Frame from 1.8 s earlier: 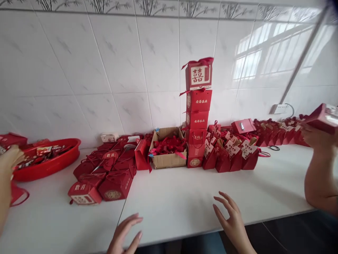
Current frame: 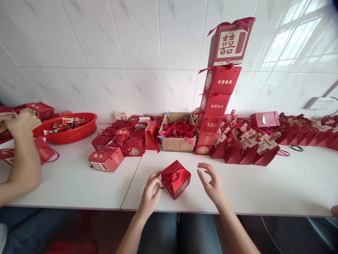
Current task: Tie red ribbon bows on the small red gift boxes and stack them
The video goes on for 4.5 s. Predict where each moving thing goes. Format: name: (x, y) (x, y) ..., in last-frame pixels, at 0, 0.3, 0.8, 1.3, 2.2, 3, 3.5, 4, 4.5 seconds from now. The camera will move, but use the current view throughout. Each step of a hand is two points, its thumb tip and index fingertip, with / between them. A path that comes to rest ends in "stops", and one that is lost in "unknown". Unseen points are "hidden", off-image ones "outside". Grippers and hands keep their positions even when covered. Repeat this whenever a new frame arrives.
small red gift box with cord handle: (176, 179) (176, 179) (177, 176) (173, 172) (174, 171) (171, 170) (173, 173) stops
red satin ribbon: hidden (191, 141) (212, 146) (250, 156) (201, 195) (189, 192) (178, 155) (227, 174) (183, 188)
left hand: (160, 185)/(161, 189) (154, 192)/(152, 182) (173, 187)/(169, 173) (170, 180)/(168, 171) (172, 170)/(175, 168) (168, 156)/(171, 157) (166, 171)/(171, 165) (171, 169)/(171, 163) (162, 161)/(162, 161)
right hand: (199, 170)/(197, 168) (196, 141)/(194, 147) unknown

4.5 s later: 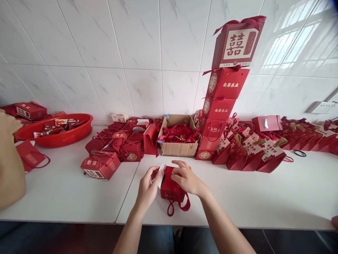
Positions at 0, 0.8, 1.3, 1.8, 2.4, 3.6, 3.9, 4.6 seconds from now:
red satin ribbon: (185, 202) (184, 203) (180, 180) (164, 175) (166, 175) (165, 172) (165, 167) (166, 164)
left hand: (162, 171)/(162, 170) (164, 172)/(164, 176) (148, 168)/(146, 169) unknown
right hand: (173, 175)/(174, 184) (170, 174)/(171, 182) (191, 177)/(188, 170) (187, 183)/(186, 188) (208, 172)/(209, 179) (215, 143)/(214, 151) (207, 138)/(197, 141) (195, 142)/(192, 141)

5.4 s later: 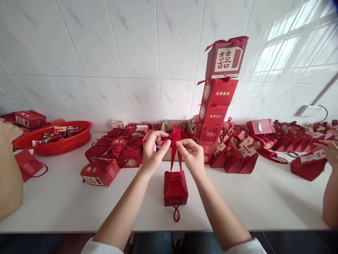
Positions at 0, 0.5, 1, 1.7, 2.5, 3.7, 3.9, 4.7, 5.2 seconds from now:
red satin ribbon: (175, 145) (178, 146) (168, 154) (169, 154) (181, 151) (179, 158) (179, 160) (181, 170) (177, 179)
left hand: (171, 140)/(169, 135) (175, 144)/(173, 141) (167, 143)/(164, 140) (170, 141)/(166, 139) (183, 148)/(180, 146) (177, 158)/(180, 160) (178, 161)/(182, 161) (149, 175)/(151, 163) (135, 196)/(137, 189)
right hand: (177, 143)/(176, 146) (182, 145)/(181, 145) (188, 145)/(189, 137) (194, 142)/(194, 145) (183, 153)/(181, 152) (186, 161)/(182, 160) (184, 162)/(180, 159) (206, 173)/(202, 171) (221, 183)/(216, 184)

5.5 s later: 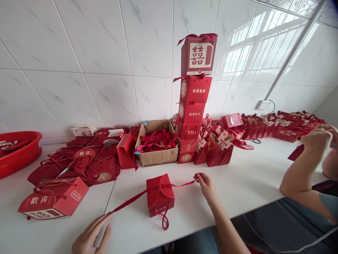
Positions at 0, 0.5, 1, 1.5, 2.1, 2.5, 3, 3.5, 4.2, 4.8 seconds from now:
left hand: (109, 226)/(111, 217) (112, 226)/(115, 216) (112, 225)/(115, 214) (112, 226)/(115, 215) (112, 224)/(114, 213) (112, 224)/(114, 213) (112, 225)/(114, 214) (130, 197)/(128, 192) (155, 179)/(150, 188) (153, 172)/(149, 173)
right hand: (196, 174)/(194, 176) (186, 176)/(186, 161) (186, 175)/(185, 159) (186, 164)/(189, 149) (188, 154)/(191, 139) (188, 150)/(191, 135) (188, 138)/(192, 120) (180, 163)/(176, 160) (168, 180)/(177, 187) (166, 189)/(172, 196)

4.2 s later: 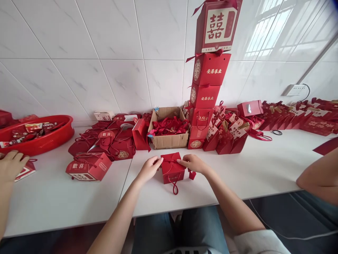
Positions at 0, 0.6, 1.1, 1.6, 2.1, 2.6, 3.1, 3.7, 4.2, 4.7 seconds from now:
small red gift box with cord handle: (173, 168) (166, 166) (165, 167) (166, 167) (170, 172) (171, 176) stops
left hand: (164, 158)/(160, 165) (163, 151)/(160, 152) (159, 153)/(156, 158) (156, 156)/(152, 164) (160, 165)/(156, 167) (170, 159)/(169, 156) (173, 158)/(172, 158) (166, 161)/(161, 169) (166, 162)/(159, 169) (170, 156)/(172, 159)
right hand: (177, 159)/(185, 166) (174, 167)/(180, 173) (178, 164)/(182, 172) (181, 167)/(182, 172) (184, 164)/(181, 167) (180, 164)/(175, 161) (173, 162)/(173, 162) (175, 160)/(174, 162) (176, 162)/(179, 165) (174, 164)/(171, 165)

